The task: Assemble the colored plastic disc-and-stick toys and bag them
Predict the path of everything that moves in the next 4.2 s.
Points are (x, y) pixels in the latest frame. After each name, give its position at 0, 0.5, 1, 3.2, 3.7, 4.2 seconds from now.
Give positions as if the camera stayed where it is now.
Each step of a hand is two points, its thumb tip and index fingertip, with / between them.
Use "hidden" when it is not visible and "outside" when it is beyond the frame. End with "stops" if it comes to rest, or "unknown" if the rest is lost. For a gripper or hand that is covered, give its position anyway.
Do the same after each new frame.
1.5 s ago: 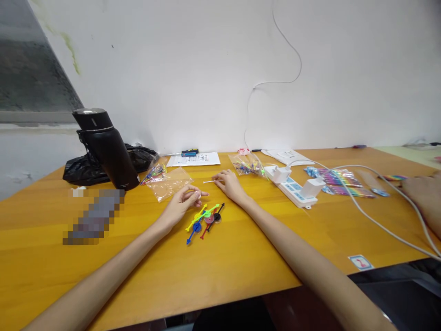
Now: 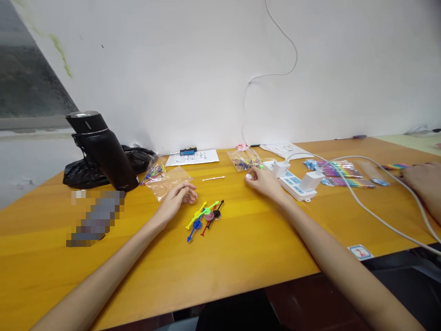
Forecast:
green disc-and-stick toy: (207, 211) (207, 211) (207, 211) (203, 213) (207, 205) (211, 190)
left hand: (192, 187)/(194, 190) (155, 182)/(155, 181) (163, 182)/(160, 175) unknown
right hand: (247, 177)/(248, 176) (246, 178)/(247, 178) (246, 179)/(247, 179) (207, 212)/(203, 212) (209, 205)/(203, 205) (215, 192)/(210, 186)

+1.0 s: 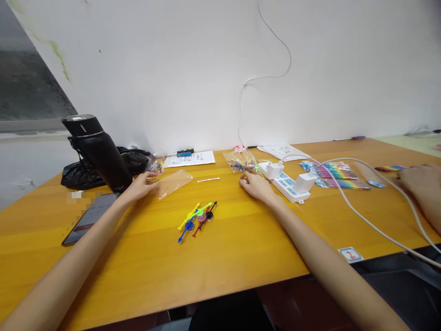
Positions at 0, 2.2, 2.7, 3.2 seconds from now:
green disc-and-stick toy: (199, 212) (195, 214) (199, 206) (204, 192)
right hand: (241, 180)/(242, 180) (199, 213)/(196, 213) (201, 206)/(196, 206) (207, 193)/(203, 188)

